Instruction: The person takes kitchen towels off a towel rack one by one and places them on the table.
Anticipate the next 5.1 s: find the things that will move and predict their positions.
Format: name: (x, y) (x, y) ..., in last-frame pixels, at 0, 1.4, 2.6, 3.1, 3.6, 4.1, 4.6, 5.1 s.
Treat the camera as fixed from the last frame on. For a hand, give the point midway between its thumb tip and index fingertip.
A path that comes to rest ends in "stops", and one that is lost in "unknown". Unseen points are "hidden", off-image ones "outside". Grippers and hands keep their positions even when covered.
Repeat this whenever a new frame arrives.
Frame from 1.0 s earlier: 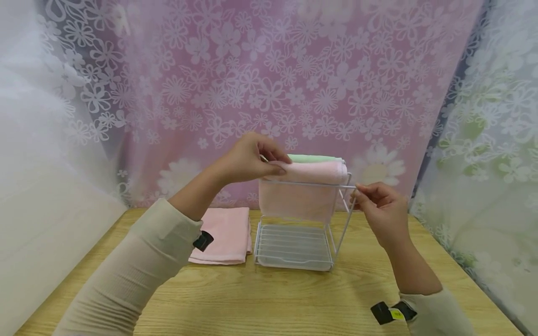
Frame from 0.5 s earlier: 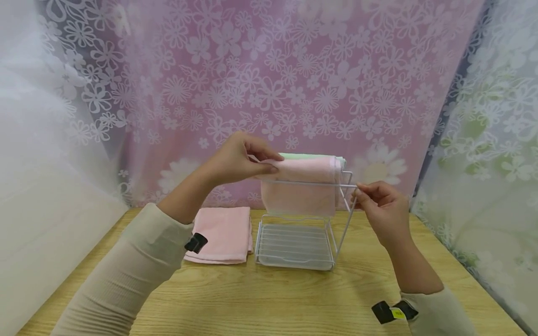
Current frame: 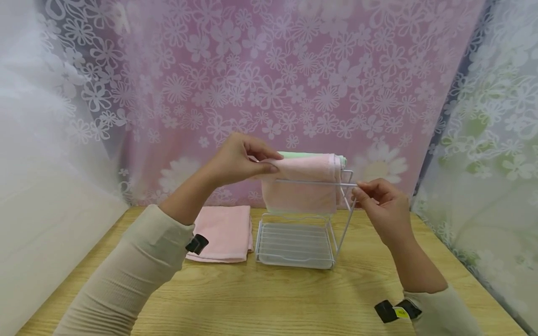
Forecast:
pink towel: (300, 182) (286, 170) (260, 173) (243, 178) (221, 170) (192, 176) (181, 193) (173, 204)
left hand: (284, 166) (257, 163) (224, 156) (207, 146) (185, 134) (166, 139) (164, 161) (161, 178)

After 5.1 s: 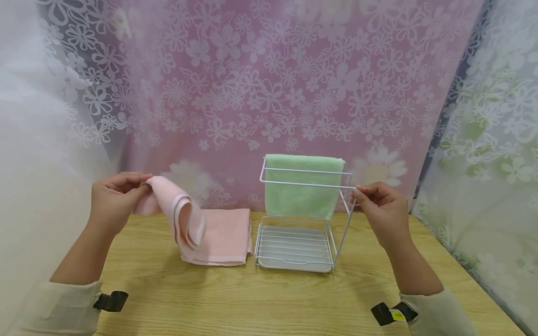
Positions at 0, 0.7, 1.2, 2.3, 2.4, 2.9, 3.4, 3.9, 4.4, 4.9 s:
pink towel: (172, 207) (161, 225) (148, 237) (156, 236) (157, 234) (160, 232) (154, 239) (160, 236) (157, 237) (155, 244)
left hand: (161, 180) (150, 198) (139, 209) (155, 202) (156, 200) (159, 199) (150, 208) (153, 201) (153, 204) (148, 214)

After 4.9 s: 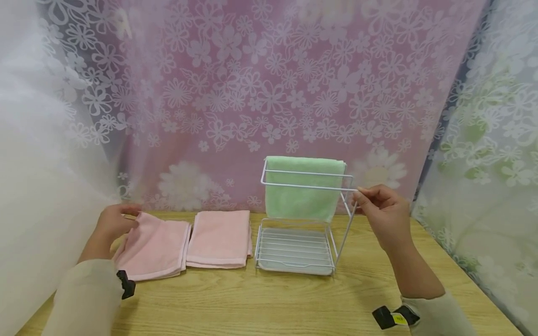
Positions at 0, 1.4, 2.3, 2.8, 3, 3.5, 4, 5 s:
pink towel: (154, 246) (161, 240) (143, 234) stops
left hand: (147, 216) (155, 211) (173, 198) (193, 193) (200, 192) (213, 191) (226, 191) (249, 182)

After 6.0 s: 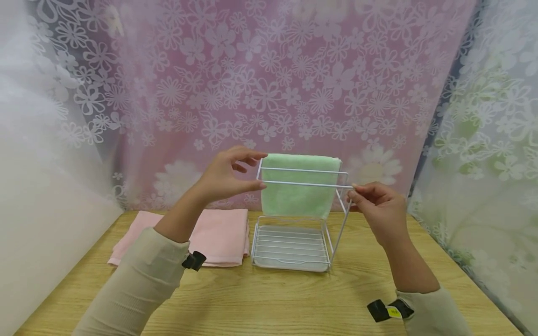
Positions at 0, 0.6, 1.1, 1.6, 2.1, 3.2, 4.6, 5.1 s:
light green towel: (300, 186) (300, 186) (300, 186) (300, 186) (300, 186) (299, 185) (291, 177) (292, 174)
left hand: (271, 171) (280, 163) (289, 163) (299, 160) (296, 156) (290, 162) (289, 145) (290, 143)

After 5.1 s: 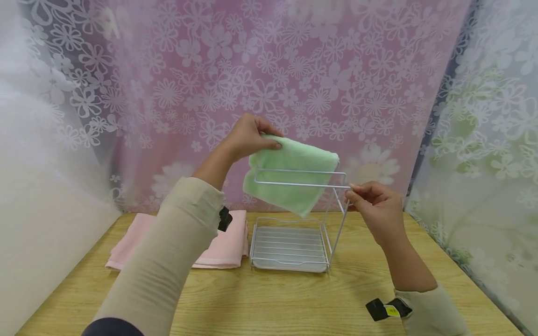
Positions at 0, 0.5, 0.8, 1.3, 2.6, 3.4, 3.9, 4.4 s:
light green towel: (289, 175) (291, 172) (293, 169) (296, 167) (297, 169) (282, 178) (276, 186) (268, 190)
left hand: (287, 144) (288, 142) (289, 142) (288, 142) (275, 159) (250, 175) (238, 186) (229, 189)

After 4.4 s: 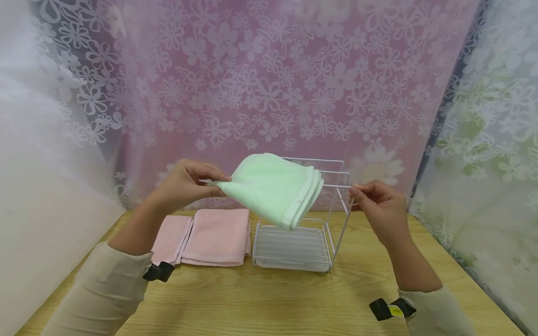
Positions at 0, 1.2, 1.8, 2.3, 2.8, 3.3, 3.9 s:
light green towel: (272, 189) (220, 180) (198, 181) (177, 198) (185, 224) (198, 248) (206, 277)
left hand: (233, 187) (185, 165) (166, 162) (166, 175) (177, 199) (191, 222) (199, 244)

